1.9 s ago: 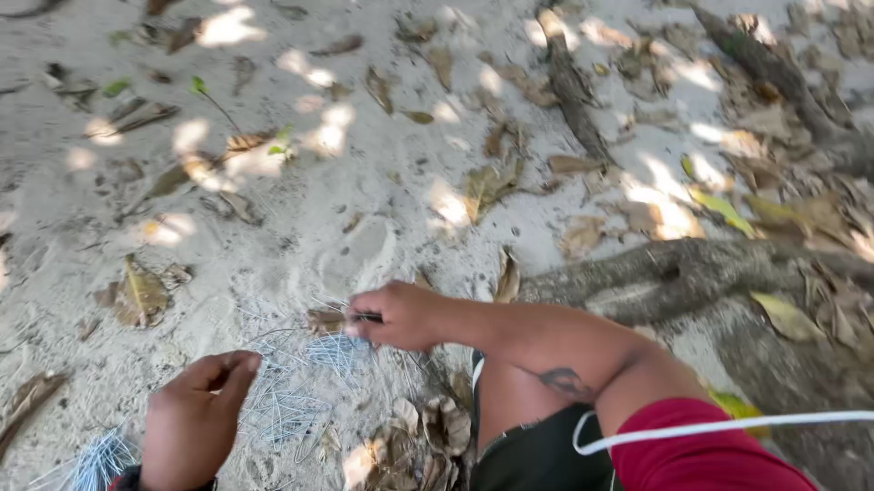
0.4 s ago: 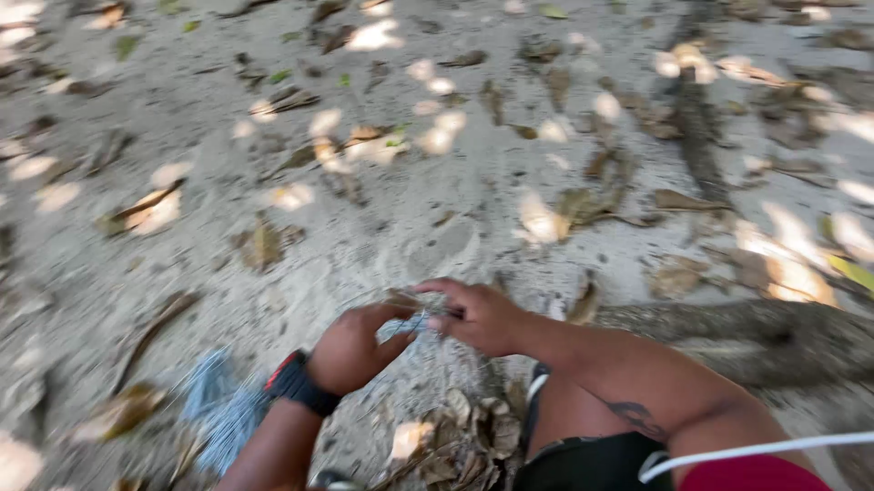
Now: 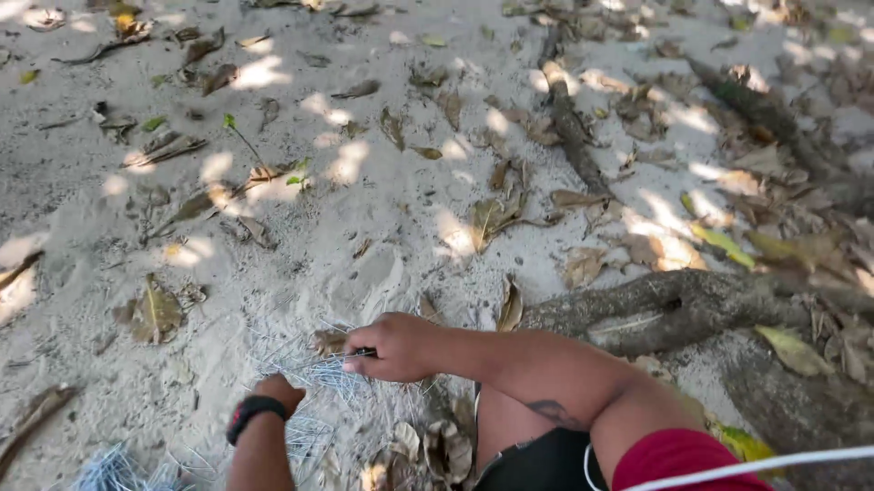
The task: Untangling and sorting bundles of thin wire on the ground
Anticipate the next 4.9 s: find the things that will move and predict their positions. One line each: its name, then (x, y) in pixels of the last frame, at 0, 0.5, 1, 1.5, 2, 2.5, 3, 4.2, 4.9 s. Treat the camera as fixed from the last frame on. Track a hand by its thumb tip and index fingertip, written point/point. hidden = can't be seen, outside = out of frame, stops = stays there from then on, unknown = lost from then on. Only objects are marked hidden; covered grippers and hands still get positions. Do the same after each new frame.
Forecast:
bunch of thin wires on a wire loop: (363, 360) (367, 350) (355, 363) (358, 359) (331, 387) (313, 411) (302, 403) (318, 397) (370, 380)
left hand: (301, 393)/(281, 388) (301, 426)/(269, 430) (317, 434)/(315, 445) (294, 431)/(302, 442) (220, 381)/(223, 389) (113, 379)/(142, 375) (226, 379)/(216, 369) (267, 371)/(259, 377) (332, 474)/(314, 472)
right hand: (352, 368)/(355, 361) (381, 345)/(388, 343) (364, 358)/(368, 349) (366, 352)/(377, 348) (334, 368)/(337, 364) (312, 392)/(319, 392) (305, 378)/(312, 387) (312, 372)/(304, 370) (376, 351)/(374, 349)

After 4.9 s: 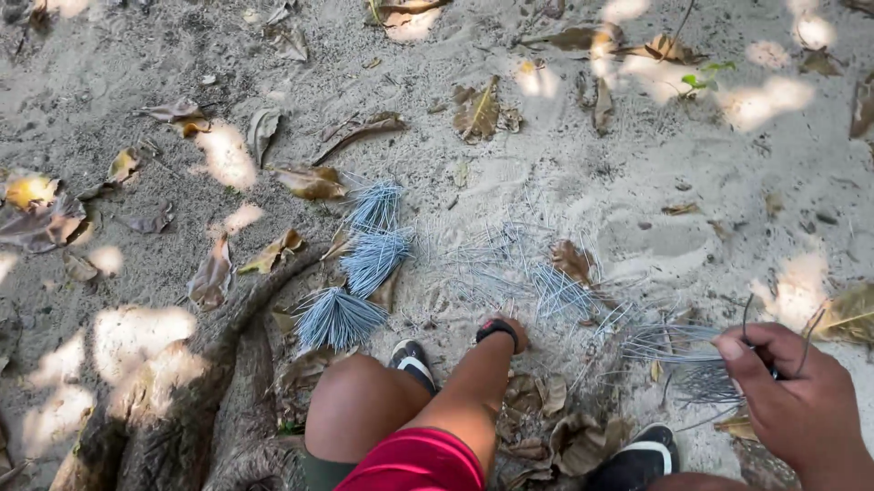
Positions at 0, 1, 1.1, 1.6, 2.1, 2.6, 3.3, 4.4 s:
bunch of thin wires on a wire loop: (690, 363) (653, 350) (649, 354) (643, 353) (640, 353) (635, 362) (632, 359) (626, 365)
thin bent wire piece: hidden (540, 232) (539, 183) (574, 228) (615, 281) (617, 282) (611, 276) (619, 323)
left hand: (532, 347)/(520, 331) (556, 215)/(554, 208) (535, 205)/(528, 213) (560, 237)/(542, 174) (596, 305)/(607, 275) (590, 302)/(610, 265) (588, 295)/(609, 262) (589, 343)/(605, 309)
right hand: (731, 351)/(724, 344) (686, 331)/(676, 328) (681, 337)/(673, 330) (671, 337)/(663, 333) (663, 337)/(657, 333) (656, 342)/(650, 335) (659, 342)/(651, 334) (647, 347)/(640, 317)

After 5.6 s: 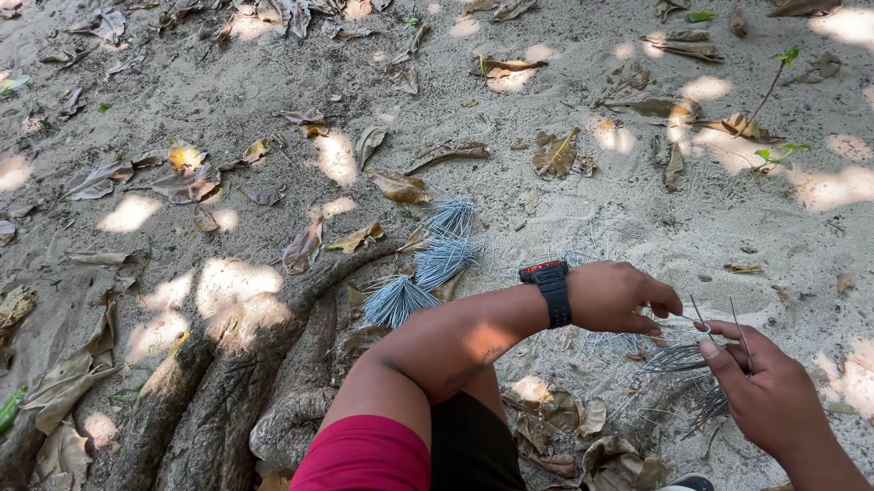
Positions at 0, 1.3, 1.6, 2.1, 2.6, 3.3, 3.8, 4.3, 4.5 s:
left hand: (652, 331)/(673, 311) (650, 331)/(672, 311) (651, 328)/(672, 309) (652, 328)/(673, 308) (652, 328)/(673, 308) (654, 342)/(673, 324) (639, 365)/(645, 344) (630, 360)/(645, 328) (629, 358)/(644, 328)
right hand: (711, 350)/(707, 331) (708, 351)/(700, 333) (709, 350)/(708, 333) (708, 350)/(706, 337) (709, 352)/(705, 342) (705, 348)/(708, 311) (719, 353)/(701, 351) (716, 353)/(704, 351) (719, 352)/(709, 349)

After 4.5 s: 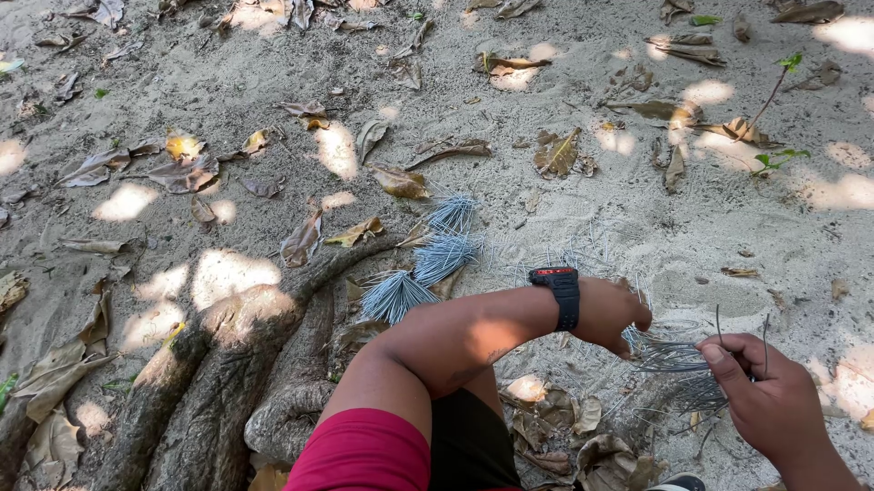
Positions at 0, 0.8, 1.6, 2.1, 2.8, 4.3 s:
bunch of thin wires on a wire loop: (684, 368) (691, 369) (803, 408) (780, 410) (749, 390) (698, 370)
left hand: (624, 359)/(639, 329) (630, 361)/(644, 331) (625, 357)/(634, 345) (590, 380)/(593, 371) (622, 330)/(630, 334) (703, 269)/(727, 262)
right hand: (713, 355)/(702, 352) (721, 354)/(707, 351) (857, 422)/(843, 414) (849, 409)/(834, 401) (794, 382)/(778, 385) (737, 356)/(715, 354)

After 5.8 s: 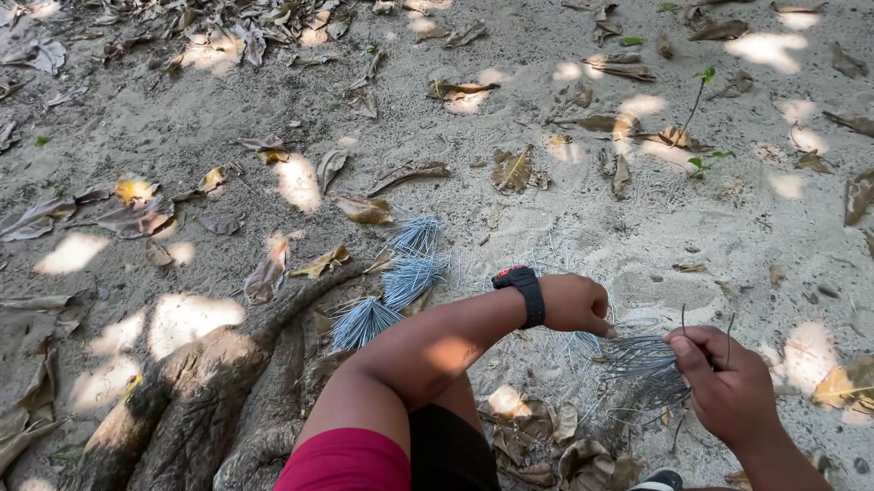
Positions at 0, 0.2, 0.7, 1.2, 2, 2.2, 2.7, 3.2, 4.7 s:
right hand: (681, 347)/(666, 343) (677, 347)/(664, 345) (677, 345)/(664, 343) (673, 342)/(660, 342) (671, 337)/(657, 339) (672, 337)/(658, 337) (672, 335)/(655, 337) (671, 332)/(655, 334) (668, 327)/(653, 329)

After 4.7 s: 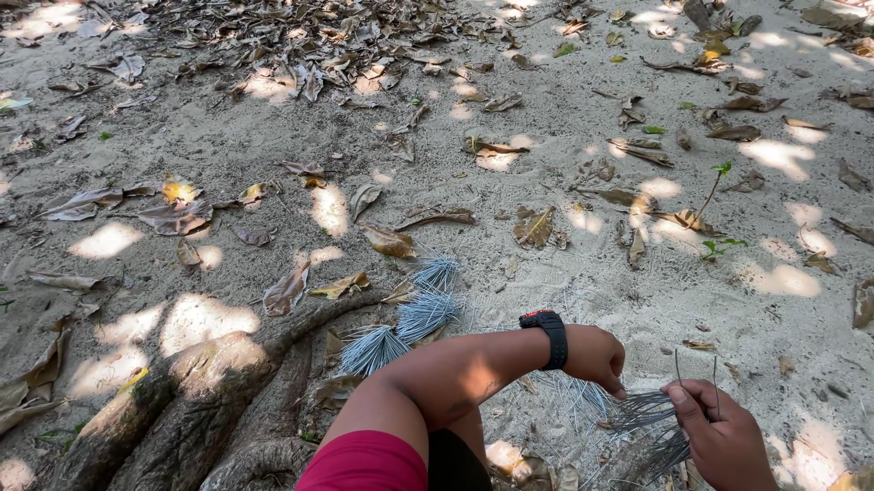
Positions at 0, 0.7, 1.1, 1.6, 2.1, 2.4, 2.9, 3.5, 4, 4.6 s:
bunch of thin wires on a wire loop: (651, 417) (649, 417) (649, 417) (651, 418) (655, 418) (669, 418) (719, 429) (728, 423) (686, 417) (682, 408)
thin bent wire piece: hidden hidden hidden hidden hidden hidden hidden hidden (599, 349) (621, 331)
left hand: (621, 400)/(606, 379) (621, 399)/(605, 380) (620, 398)/(605, 380) (621, 397)/(607, 381) (621, 395)/(602, 376) (597, 353)/(579, 346) (556, 379)/(552, 379) (593, 405)/(594, 407) (602, 332)/(601, 331) (612, 284)/(603, 286)
right hand: (678, 395)/(662, 396) (676, 396)/(662, 395) (676, 395)/(662, 394) (676, 396)/(663, 397) (681, 396)/(667, 396) (702, 401)/(689, 398) (762, 424)/(747, 420) (780, 428)/(765, 425) (706, 388)/(697, 396) (689, 407)/(679, 405)

